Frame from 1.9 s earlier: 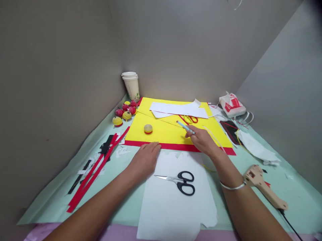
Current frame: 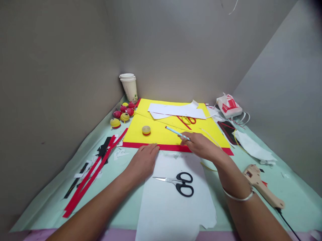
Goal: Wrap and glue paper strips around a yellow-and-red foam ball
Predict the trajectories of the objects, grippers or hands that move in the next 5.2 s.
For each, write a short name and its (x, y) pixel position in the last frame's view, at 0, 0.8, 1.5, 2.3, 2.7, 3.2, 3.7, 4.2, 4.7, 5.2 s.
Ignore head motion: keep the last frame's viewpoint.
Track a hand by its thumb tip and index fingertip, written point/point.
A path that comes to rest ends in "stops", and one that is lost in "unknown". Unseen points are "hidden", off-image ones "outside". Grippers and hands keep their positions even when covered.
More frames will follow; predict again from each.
light blue pen tool: (179, 134) (176, 134) (176, 135) (184, 131) (184, 131) (178, 138) (175, 141) (175, 140) (181, 131) (181, 128)
right hand: (183, 142)/(181, 146) (183, 144)/(178, 146) (183, 140)/(179, 142) (190, 142)/(188, 145) (189, 139)/(185, 141) (189, 144)/(186, 147) (186, 146)/(182, 149) (187, 145)/(185, 149) (190, 140)/(185, 139) (186, 133)/(181, 132)

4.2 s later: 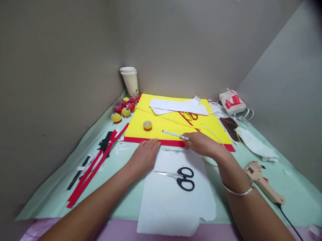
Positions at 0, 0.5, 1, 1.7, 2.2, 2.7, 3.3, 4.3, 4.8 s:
light blue pen tool: (176, 135) (182, 126) (182, 124) (173, 117) (169, 119) (169, 120) (168, 123) (168, 126) (173, 119)
thin red paper strip: (189, 123) (189, 123) (189, 123) hidden hidden (194, 131) stops
long thin yellow paper strip: (205, 127) hidden hidden hidden hidden hidden hidden hidden (216, 138)
right hand: (188, 141)/(186, 145) (191, 135)/(186, 135) (187, 129)/(182, 127) (179, 120)/(180, 122) (177, 126)/(178, 123) (177, 125)/(178, 123) (177, 125)/(178, 123) (177, 127)/(178, 124) (179, 124)/(184, 124)

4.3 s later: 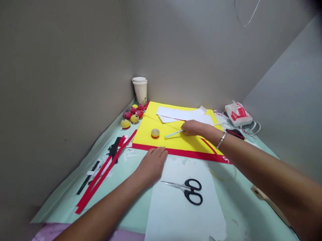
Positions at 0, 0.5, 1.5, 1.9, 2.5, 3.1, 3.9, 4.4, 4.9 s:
light blue pen tool: (175, 134) (181, 127) (181, 129) (181, 132) (180, 139) (188, 129) (187, 125) (180, 127) (177, 130)
right hand: (184, 135)/(186, 133) (187, 133)/(191, 133) (189, 136)/(192, 134) (189, 136)/(192, 134) (190, 137)/(191, 136) (198, 137)/(199, 139) (194, 132)/(198, 135) (187, 134)/(189, 132) (186, 135)/(187, 132)

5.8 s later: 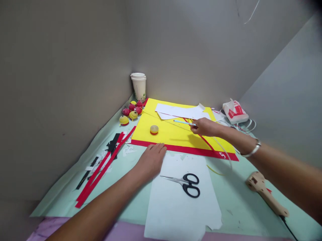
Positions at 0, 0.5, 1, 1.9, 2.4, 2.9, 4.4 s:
light blue pen tool: (186, 123) (180, 122) (176, 124) (202, 138) (215, 148) (215, 137) (217, 157)
long thin yellow paper strip: (217, 142) hidden hidden (226, 152) (214, 139) stops
left hand: (161, 157)/(166, 148) (161, 157)/(166, 149) (161, 157)/(167, 149) (161, 156)/(167, 149) (161, 155)/(167, 148) (161, 154)/(168, 147) (156, 143)/(157, 138)
right hand: (194, 129)/(196, 132) (186, 130)/(189, 129) (184, 131)/(185, 128) (213, 146)/(217, 150) (226, 162)/(229, 163) (216, 149)/(213, 150) (204, 149)/(193, 161)

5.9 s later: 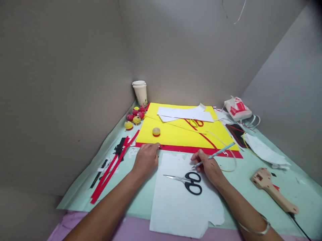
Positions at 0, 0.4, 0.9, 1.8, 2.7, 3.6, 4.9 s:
left hand: (154, 153)/(160, 146) (154, 153)/(161, 145) (154, 150)/(160, 144) (155, 153)/(164, 146) (181, 149)/(181, 151) (150, 161)/(157, 155) (134, 154)/(140, 147)

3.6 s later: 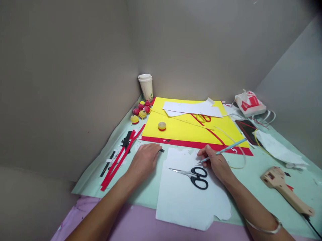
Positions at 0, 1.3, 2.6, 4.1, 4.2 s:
left hand: (155, 154)/(162, 149) (139, 146)/(146, 140) (160, 175)/(162, 159) (147, 171)/(151, 153) (152, 179)/(157, 160)

